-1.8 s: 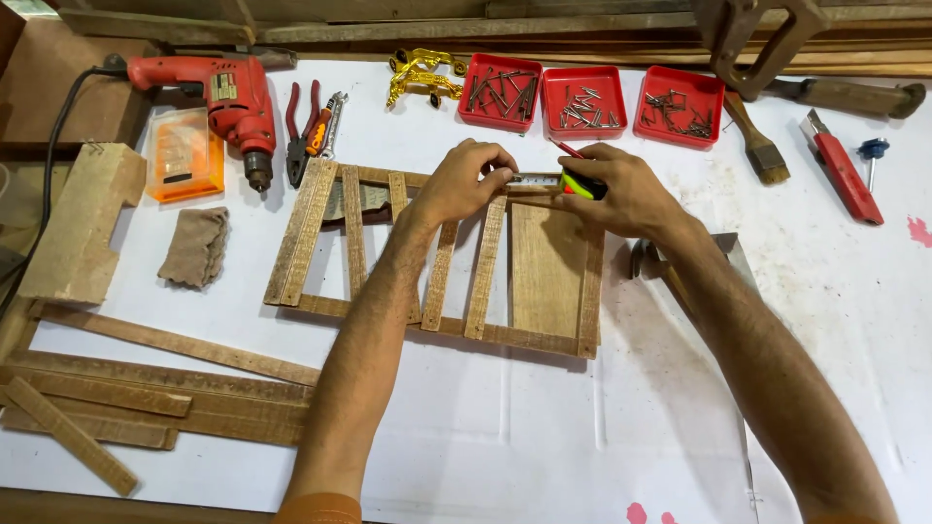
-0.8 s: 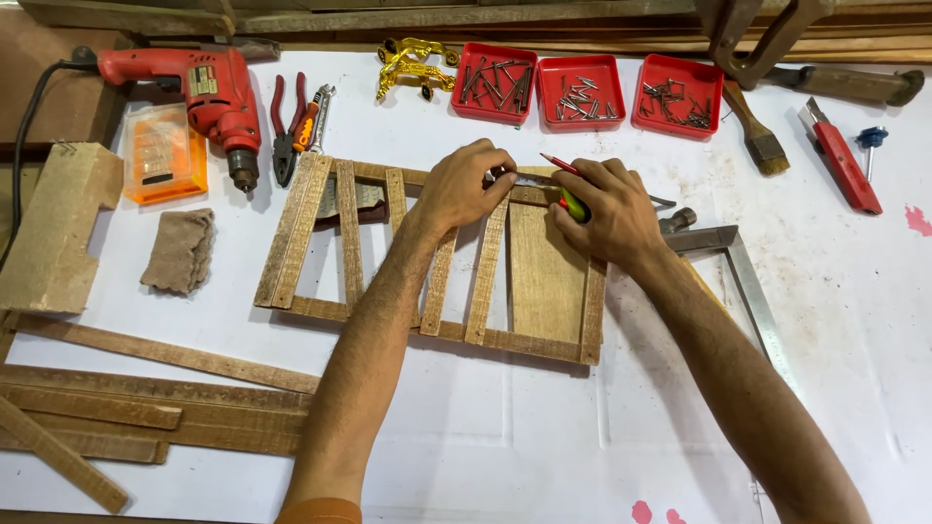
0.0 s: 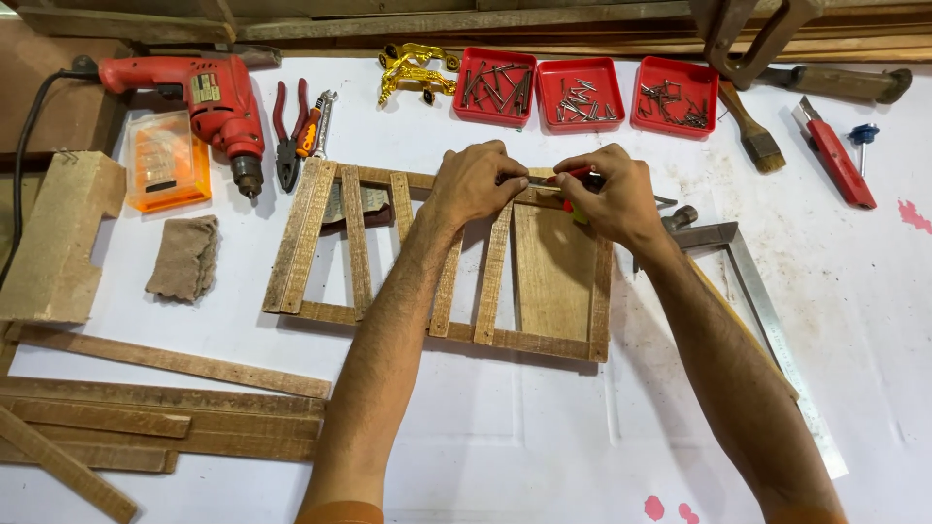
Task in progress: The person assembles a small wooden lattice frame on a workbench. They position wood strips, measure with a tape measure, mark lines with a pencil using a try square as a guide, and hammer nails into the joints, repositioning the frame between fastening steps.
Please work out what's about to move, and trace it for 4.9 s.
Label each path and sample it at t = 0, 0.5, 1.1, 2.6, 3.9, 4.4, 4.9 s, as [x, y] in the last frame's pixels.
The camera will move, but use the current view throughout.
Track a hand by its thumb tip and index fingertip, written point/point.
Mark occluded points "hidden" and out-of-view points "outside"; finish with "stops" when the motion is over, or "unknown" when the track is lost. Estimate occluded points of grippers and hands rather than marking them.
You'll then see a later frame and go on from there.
green and black tape measure: [584, 201] [579, 188] [580, 188] [763, 250] [847, 301] stops
red pencil: [572, 175] [569, 177] [571, 178] [793, 218] [613, 216] [581, 163] [575, 168]
metal try square: [760, 301] [760, 301] [760, 301] [866, 407] [617, 340] [557, 297] [554, 292]
left hand: [527, 186]/[519, 182] [527, 187]/[520, 180] [529, 187]/[521, 182] [699, 246]/[700, 228] [562, 187]/[570, 152] [538, 193]/[540, 171] [495, 208]/[509, 166]
right hand: [563, 179]/[562, 174] [553, 187]/[557, 183] [554, 188]/[557, 185] [716, 268]/[762, 223] [598, 237]/[588, 214] [552, 209]/[562, 178] [565, 210]/[563, 173]

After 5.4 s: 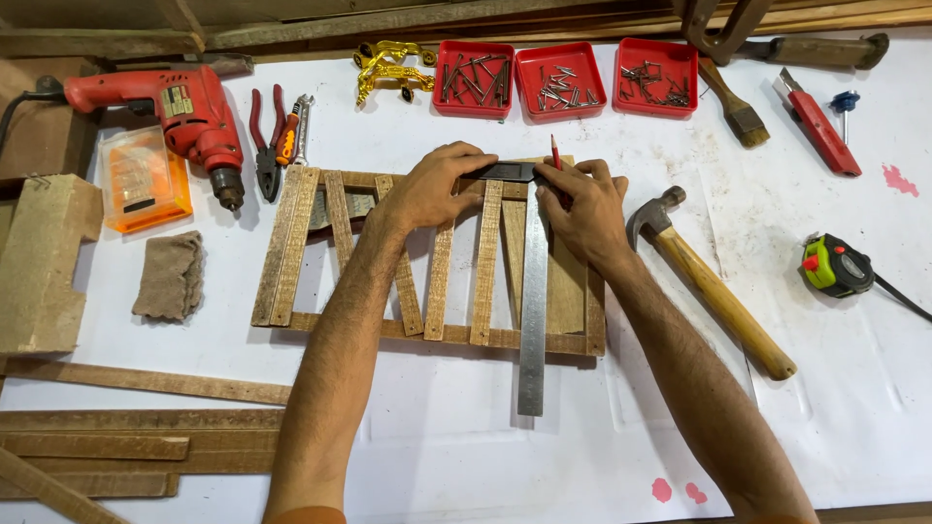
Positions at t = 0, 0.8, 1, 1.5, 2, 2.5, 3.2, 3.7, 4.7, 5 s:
red pencil: [556, 156] [556, 157] [554, 155] [553, 158] [552, 155] [539, 162] [533, 156] [546, 165] [543, 202] [537, 227]
left hand: [486, 205]/[499, 162] [480, 214]/[488, 160] [531, 235]/[501, 156] [527, 242]/[491, 159] [526, 245]/[494, 164] [527, 244]/[493, 165] [525, 244]/[490, 164] [526, 245]/[489, 163] [522, 329]/[521, 251] [508, 356]/[521, 247]
right hand: [539, 194]/[539, 169] [535, 193]/[538, 169] [532, 192]/[536, 169] [533, 193]/[536, 168] [545, 157]/[538, 152] [521, 159]/[529, 164] [519, 159]/[530, 166] [535, 158]/[533, 165] [526, 229]/[527, 203] [534, 236]/[525, 230]

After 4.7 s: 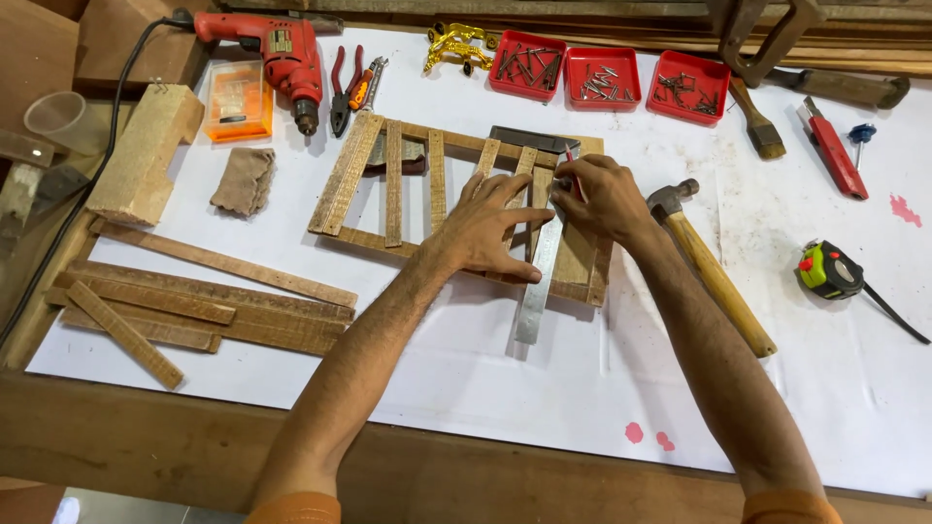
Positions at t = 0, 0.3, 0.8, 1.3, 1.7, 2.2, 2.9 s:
red pencil: [575, 173] [566, 190] [537, 243] [541, 233] stops
metal try square: [546, 240] [549, 235] [549, 222] stops
left hand: [537, 283]/[548, 216] [520, 306]/[548, 212] stops
right hand: [555, 195]/[560, 173] [562, 196]/[554, 193] [531, 256]/[533, 253] [532, 247]/[533, 245] [537, 250]/[540, 250] stops

